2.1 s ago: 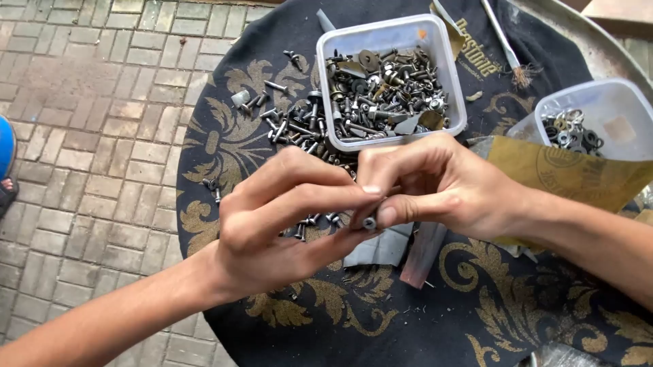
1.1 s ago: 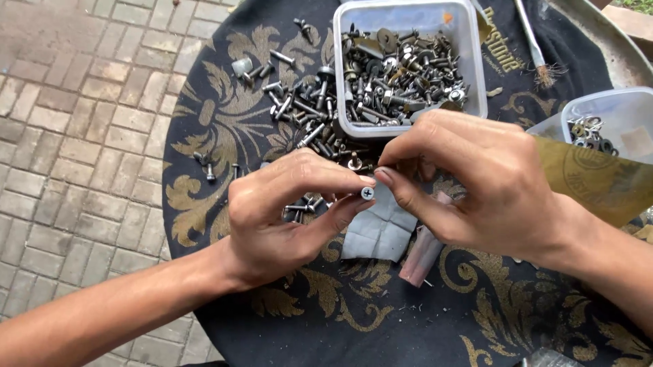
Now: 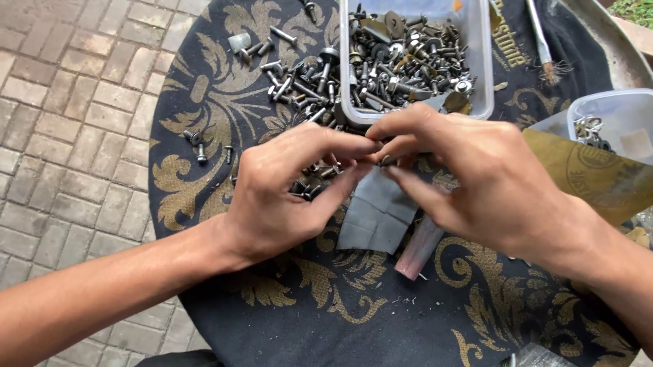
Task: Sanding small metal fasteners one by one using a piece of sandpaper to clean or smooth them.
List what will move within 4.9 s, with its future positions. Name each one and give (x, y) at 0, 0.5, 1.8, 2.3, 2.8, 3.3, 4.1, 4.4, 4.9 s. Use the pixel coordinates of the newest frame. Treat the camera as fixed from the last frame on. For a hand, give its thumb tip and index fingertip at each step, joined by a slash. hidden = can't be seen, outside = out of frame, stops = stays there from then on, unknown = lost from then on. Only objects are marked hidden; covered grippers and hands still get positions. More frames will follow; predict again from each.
small round-head metal screw: hidden hidden (355, 153) (351, 137) (343, 126) (355, 142) (368, 170) stops
small folded dark sandpaper scrap: (389, 159) (380, 192) (383, 189) (384, 183) hidden hidden (375, 170) (375, 174) (371, 178)
left hand: (363, 168)/(371, 150) (335, 165)/(344, 162) (342, 160)/(351, 144) (340, 154)/(345, 128) (335, 134)/(350, 116) (348, 150)/(351, 141) (358, 179)/(366, 166) (359, 177)/(366, 167) (359, 179)/(366, 172)
right hand: (384, 177)/(373, 136) (380, 198)/(387, 186) (385, 201)/(386, 186) (388, 175)/(378, 173) (391, 164)/(379, 160) (371, 204)/(406, 172) (373, 174)/(376, 158) (372, 178)/(375, 161) (373, 181)/(375, 166)

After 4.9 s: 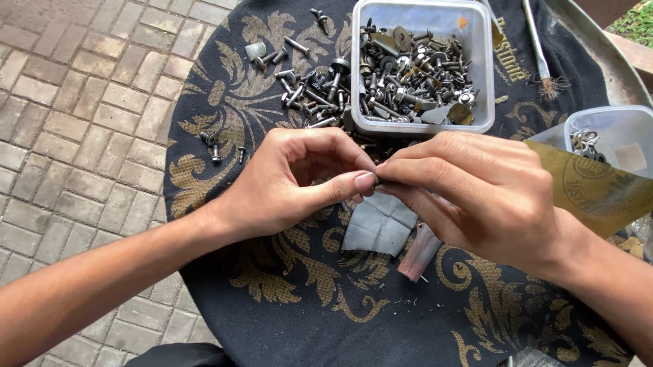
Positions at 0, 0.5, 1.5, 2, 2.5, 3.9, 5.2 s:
small round-head metal screw: (377, 179) (374, 177) (371, 170) (371, 155) (370, 180) (372, 258) (370, 251)
gray sandpaper piece with tan backing: (380, 222) (380, 222) (380, 222) (386, 214) (412, 177) (401, 229) (415, 215)
small folded dark sandpaper scrap: (383, 181) (383, 178) hidden hidden hidden (430, 152) (430, 152)
left hand: (370, 183)/(376, 177) (369, 182)/(370, 176) (359, 175)/(368, 170) (364, 161)/(367, 158) (359, 183)/(368, 187) (365, 261)/(372, 256) (363, 255)/(367, 251)
right hand: (384, 185)/(386, 171) (376, 184)/(383, 167) (368, 194)/(386, 163) (374, 195)/(407, 163) (400, 184)/(401, 150) (396, 318)/(376, 294) (382, 311)/(372, 289)

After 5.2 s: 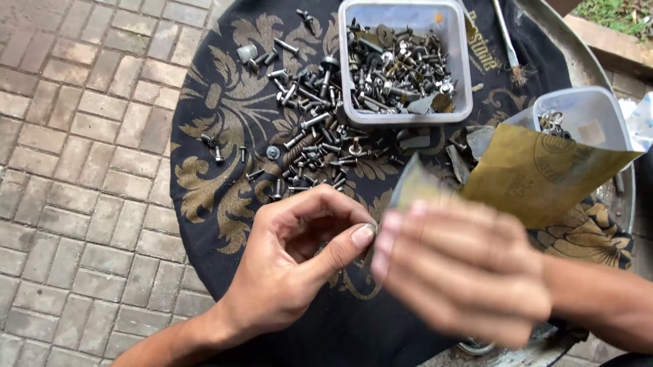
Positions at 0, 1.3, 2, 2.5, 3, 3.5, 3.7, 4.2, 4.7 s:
gray sandpaper piece with tan backing: (410, 196) (408, 197) (405, 190) (410, 188) (406, 203) (410, 181) (411, 180) (408, 189) (410, 188)
right hand: (389, 278)/(379, 261) (400, 282)/(376, 266) (417, 282)/(386, 260) (416, 284)/(382, 255) (410, 285)/(379, 278) (407, 263)/(385, 240) (402, 260)/(387, 235) (404, 267)/(385, 254) (419, 261)/(389, 251)

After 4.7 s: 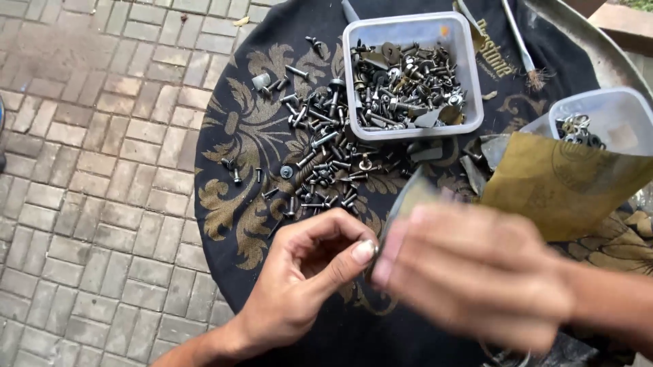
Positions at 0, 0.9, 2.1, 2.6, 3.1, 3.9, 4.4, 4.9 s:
gray sandpaper piece with tan backing: (411, 204) (410, 205) (405, 209) (400, 235) (409, 219) (408, 206) (386, 229) (391, 200)
left hand: (369, 250)/(372, 256) (372, 255)/(376, 251) (373, 253)/(374, 250) (371, 255)/(372, 253) (365, 251)/(371, 255) (371, 253)/(374, 254) (370, 252)/(373, 253) (360, 246)/(361, 247)
right hand: (422, 278)/(389, 268) (406, 288)/(381, 263) (403, 273)/(385, 256) (396, 308)/(368, 302) (434, 321)/(396, 280) (395, 290)/(381, 268) (399, 306)/(377, 282) (416, 211)/(395, 198)

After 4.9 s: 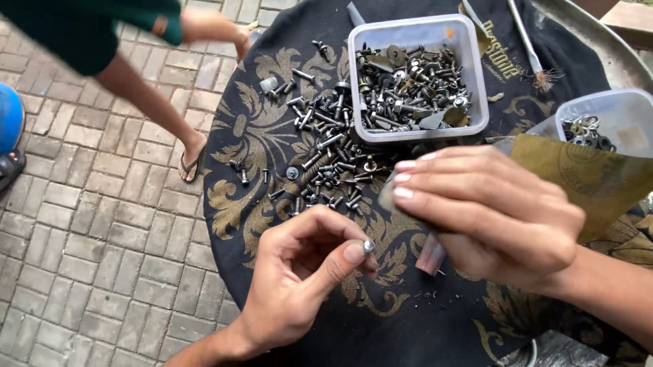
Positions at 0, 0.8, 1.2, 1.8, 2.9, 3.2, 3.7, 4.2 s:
gray sandpaper piece with tan backing: (393, 200) (388, 198) (385, 209) (389, 225) (384, 211) (387, 205) (389, 219) (403, 208)
right hand: (418, 211)/(397, 198) (406, 285)/(372, 257) (401, 310)/(368, 273) (398, 327)/(359, 294) (410, 322)/(373, 279) (418, 301)/(377, 259) (400, 318)/(366, 286) (407, 305)/(375, 272)

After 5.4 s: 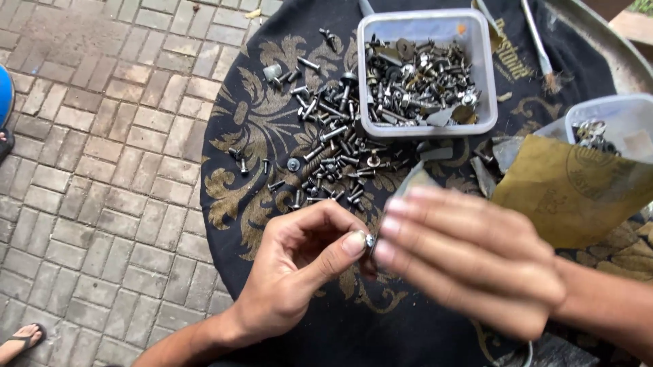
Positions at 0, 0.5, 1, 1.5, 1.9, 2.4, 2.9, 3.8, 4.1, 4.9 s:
small round-head metal screw: (369, 241) (375, 242) (374, 243) (381, 247) (377, 246) (376, 248) (395, 230) (432, 193) (435, 211) (430, 217)
gray sandpaper piece with tan backing: (414, 188) (418, 184) (417, 193) (432, 158) (418, 190) (408, 185) (417, 152) (483, 147) (492, 178) (486, 173)
left hand: (360, 243)/(365, 250) (368, 244)/(369, 248) (368, 246)/(366, 250) (373, 247)/(370, 253) (372, 247)/(372, 256) (373, 250)/(367, 261) (439, 221)/(428, 232) (425, 188)/(417, 199) (430, 207)/(424, 212) (423, 215)/(423, 209)
right hand: (404, 271)/(381, 248) (394, 273)/(382, 252) (405, 287)/(377, 261) (445, 270)/(394, 212) (398, 285)/(378, 263) (408, 275)/(387, 245) (474, 166)/(411, 149) (489, 211)/(461, 201) (453, 247)/(445, 237) (447, 248)/(447, 229)

